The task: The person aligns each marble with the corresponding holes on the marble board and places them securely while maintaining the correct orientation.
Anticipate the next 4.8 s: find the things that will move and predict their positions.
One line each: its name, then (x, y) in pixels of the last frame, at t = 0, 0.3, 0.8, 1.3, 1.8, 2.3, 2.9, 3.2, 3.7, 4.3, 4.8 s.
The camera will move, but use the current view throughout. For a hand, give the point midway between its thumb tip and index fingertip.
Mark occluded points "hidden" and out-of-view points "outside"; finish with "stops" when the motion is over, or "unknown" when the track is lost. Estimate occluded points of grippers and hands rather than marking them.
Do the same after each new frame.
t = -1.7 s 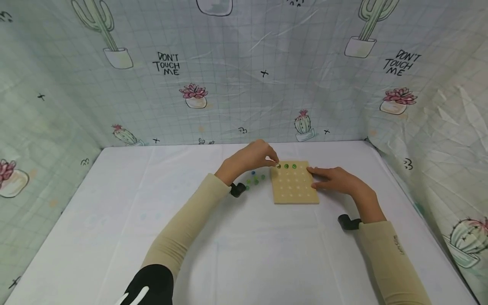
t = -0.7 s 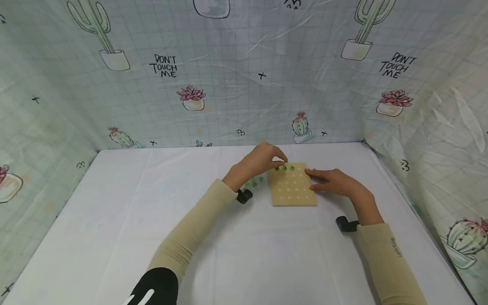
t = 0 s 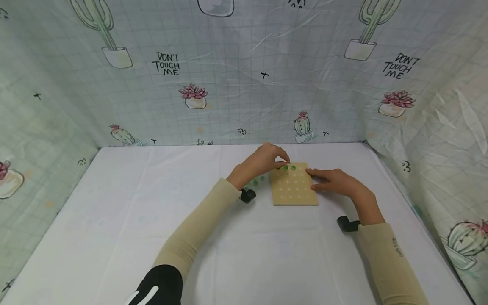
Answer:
dark amber marble: (288, 164) (289, 165) (294, 165) (300, 162) (305, 163) (304, 166) stops
left hand: (287, 165) (288, 166) (294, 167) (299, 162) (304, 162) (303, 165) stops

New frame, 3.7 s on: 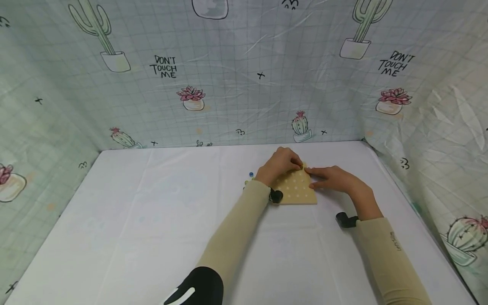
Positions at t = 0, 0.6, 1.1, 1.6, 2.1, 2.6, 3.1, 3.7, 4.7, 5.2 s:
left hand: (301, 167) (301, 166) (300, 167) (287, 165) (263, 167) (246, 172) (241, 179) (238, 182) (245, 184) (245, 185)

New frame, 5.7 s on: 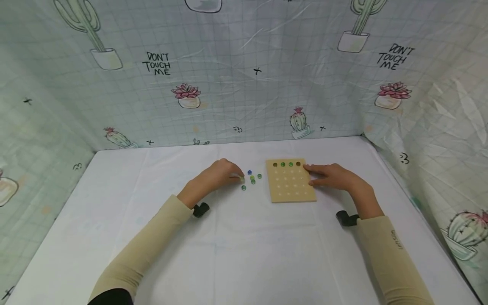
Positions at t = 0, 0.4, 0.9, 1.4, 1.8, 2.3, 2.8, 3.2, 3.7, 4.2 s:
light green glass marble: (242, 180) (246, 176) (252, 174) (261, 171) (270, 168) (274, 170) stops
left hand: (240, 181) (244, 179) (249, 177) (260, 173) (268, 171) (273, 173) stops

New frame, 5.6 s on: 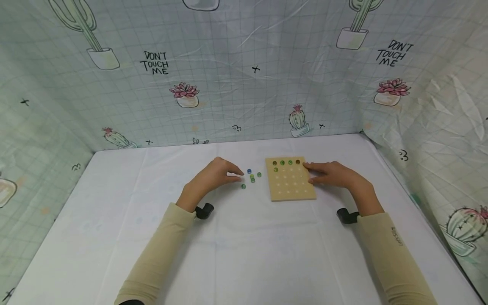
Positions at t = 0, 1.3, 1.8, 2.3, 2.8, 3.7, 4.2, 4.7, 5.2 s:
green glass marble: (243, 186) (245, 186) (245, 185) (247, 183) (250, 180) (264, 170) (268, 169) (272, 168) (276, 165)
left hand: (240, 179) (243, 188) (243, 188) (244, 186) (248, 183) (262, 173) (266, 171) (270, 170) (274, 167)

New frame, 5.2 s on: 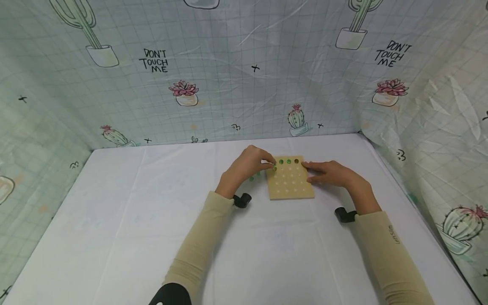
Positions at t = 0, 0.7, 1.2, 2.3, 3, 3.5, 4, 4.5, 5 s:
left hand: (273, 166) (279, 163) (282, 164) (284, 168) (281, 167) (262, 168) (246, 169) stops

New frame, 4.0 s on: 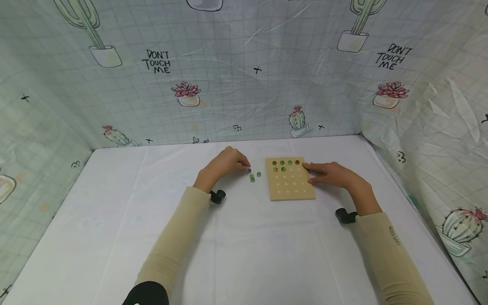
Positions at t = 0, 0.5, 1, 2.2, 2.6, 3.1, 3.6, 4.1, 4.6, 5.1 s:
green glass marble: (252, 180) (252, 180) (252, 180) (252, 180) (254, 179) (258, 176) (262, 175) (271, 177) (281, 174) (288, 165)
left hand: (247, 170) (245, 169) (246, 170) (253, 182) (252, 183) (255, 180) (260, 177) (268, 178) (278, 176) (287, 169)

